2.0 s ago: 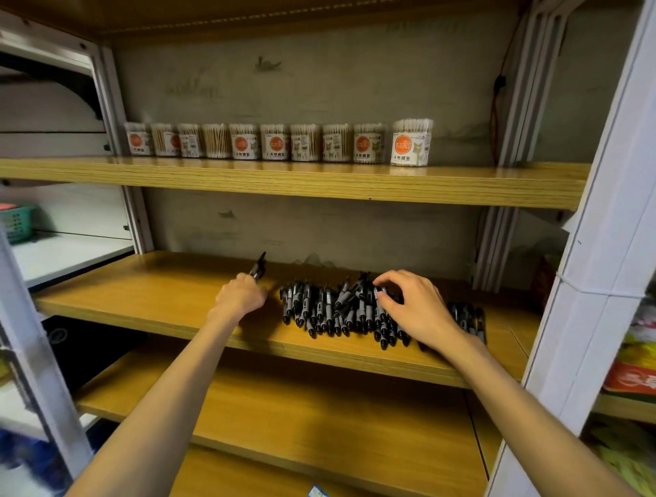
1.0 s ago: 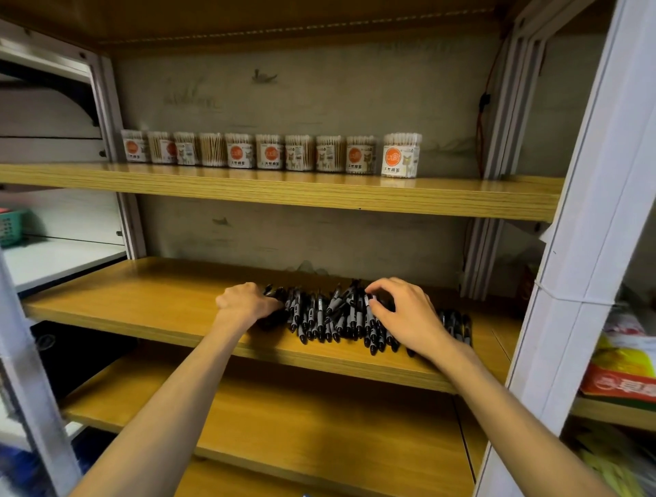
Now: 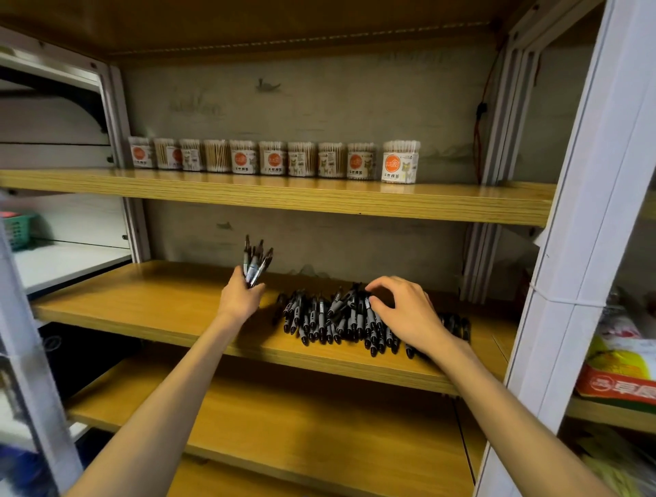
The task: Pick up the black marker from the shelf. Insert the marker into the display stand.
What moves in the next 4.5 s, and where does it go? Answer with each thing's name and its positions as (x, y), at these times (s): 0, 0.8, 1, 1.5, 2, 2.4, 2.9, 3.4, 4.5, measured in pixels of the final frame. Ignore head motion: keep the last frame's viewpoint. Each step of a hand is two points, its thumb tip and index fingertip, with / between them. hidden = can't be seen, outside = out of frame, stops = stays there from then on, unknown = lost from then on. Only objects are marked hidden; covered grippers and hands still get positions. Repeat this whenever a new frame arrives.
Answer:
bunch of black markers: (253, 266) (248, 271) (257, 267) (258, 276) (256, 272) (262, 273) (269, 272) (263, 340) hidden
left hand: (262, 284)/(252, 274) (272, 273)/(268, 275) (274, 265)/(276, 284) (283, 279)/(276, 277) (283, 270)/(276, 278) (287, 280)/(281, 291) (280, 293)/(265, 303) (281, 367)/(262, 392) unknown
right hand: (370, 295)/(365, 287) (360, 298)/(355, 289) (361, 295)/(356, 287) (364, 298)/(358, 288) (366, 299)/(361, 290) (365, 304)/(359, 293) (357, 307)/(350, 297) (341, 374)/(327, 355) unknown

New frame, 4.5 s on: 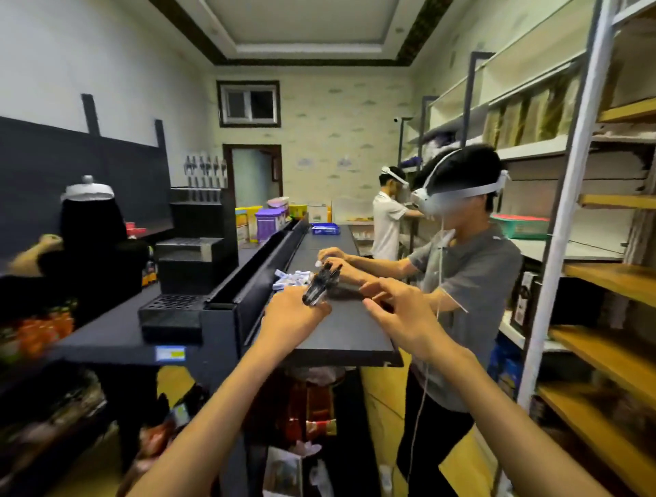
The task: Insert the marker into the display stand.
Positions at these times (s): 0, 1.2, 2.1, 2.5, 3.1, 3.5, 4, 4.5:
bunch of black markers: (321, 284) (168, 224) (163, 205) (159, 203) (140, 204) (144, 210) stops
black marker: hidden hidden hidden (171, 198) (166, 158) (169, 157) (175, 166) (173, 170)
left hand: (327, 304)/(319, 312) (178, 243)/(170, 248) (183, 223)/(177, 229) (174, 206)/(170, 223) (152, 211)/(144, 219) (150, 217)/(156, 221) (153, 216)/(157, 220) (155, 216)/(159, 222)
right hand: (367, 302)/(359, 289) (185, 234)/(184, 232) (159, 204)/(169, 205) (185, 198)/(194, 199) (179, 146)/(191, 138) (179, 143)/(185, 139) (182, 156)/(191, 156) (187, 178)/(195, 179)

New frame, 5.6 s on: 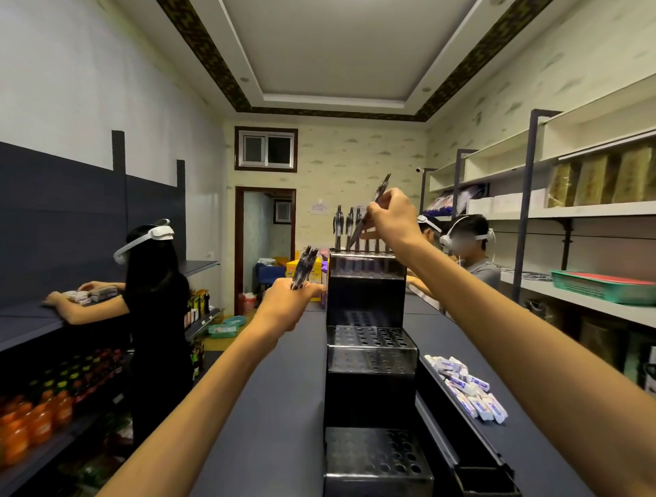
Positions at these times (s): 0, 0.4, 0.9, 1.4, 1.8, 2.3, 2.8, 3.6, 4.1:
bunch of black markers: (303, 270) (298, 267) (301, 267) (319, 257) (333, 260) (318, 259) (314, 256) (314, 260) (315, 262)
black marker: (368, 213) (355, 213) (351, 227) stops
left hand: (321, 284)/(313, 298) (314, 285)/(307, 296) (316, 287)/(305, 295) (338, 277)/(330, 283) (360, 270)/(348, 286) (337, 271)/(323, 286) (328, 274)/(320, 283) stops
right hand: (372, 205)/(375, 205) (357, 210)/(362, 208) (346, 236)/(351, 243) (338, 250)/(333, 246) (337, 259)/(337, 261) (380, 208)/(384, 210) (385, 211)/(382, 195) (361, 221)/(364, 228) (359, 236)/(367, 244)

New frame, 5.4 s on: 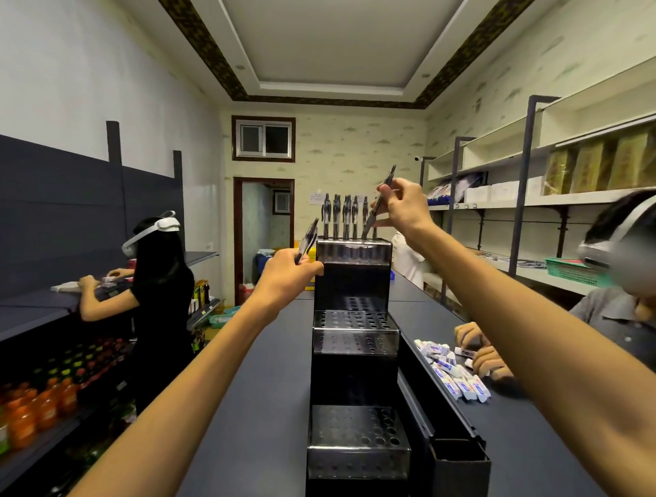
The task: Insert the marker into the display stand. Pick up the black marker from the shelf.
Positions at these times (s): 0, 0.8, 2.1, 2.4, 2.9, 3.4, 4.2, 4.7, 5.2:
black marker: (378, 203) (360, 214) stops
black marker: (306, 243) (302, 247) (328, 240) (354, 219) (381, 198) (366, 213) stops
left hand: (320, 266)/(308, 274) (313, 264)/(305, 272) (337, 259)/(339, 262) (337, 272)/(332, 273) (326, 279)/(319, 275) (322, 284)/(316, 279) (332, 289)/(330, 283) (429, 313)/(435, 293) outside
right hand: (383, 189)/(380, 192) (356, 209)/(364, 220) (326, 247)/(329, 252) (360, 207)/(357, 210) (382, 184)/(384, 180) (362, 209)/(370, 218) (371, 235)/(376, 237) (442, 291)/(446, 285) outside

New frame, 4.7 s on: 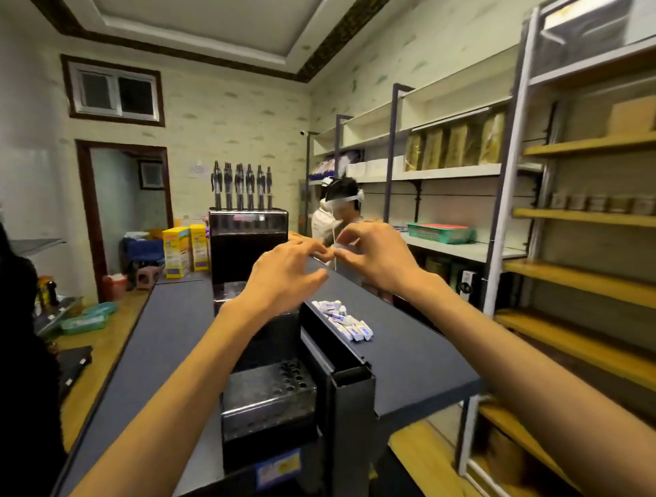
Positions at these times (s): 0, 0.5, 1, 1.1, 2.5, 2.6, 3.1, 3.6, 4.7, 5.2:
left hand: (325, 271)/(329, 253) (505, 303)/(504, 284) outside outside outside outside outside outside outside/(649, 288) outside/(643, 286)
right hand: (334, 250)/(337, 245) (515, 304)/(517, 298) outside outside outside outside outside outside outside outside

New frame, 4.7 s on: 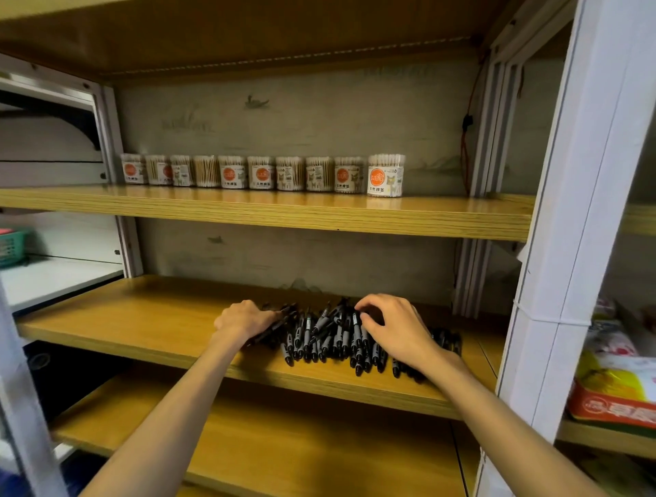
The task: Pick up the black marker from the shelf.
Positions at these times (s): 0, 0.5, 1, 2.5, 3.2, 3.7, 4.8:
bunch of black markers: (273, 321) (267, 320) (259, 311) (246, 275) (235, 279) (239, 282) (198, 409)
left hand: (281, 310)/(253, 323) (274, 312)/(252, 315) (265, 306)/(247, 312) (262, 283)/(260, 290) (251, 290)/(249, 299) (250, 297)/(247, 308) (224, 439)/(185, 484)
right hand: (361, 313)/(353, 306) (359, 313)/(351, 308) (359, 312)/(351, 306) (357, 312)/(350, 307) (352, 311)/(345, 308) (346, 310)/(340, 307) (289, 433)/(275, 422)

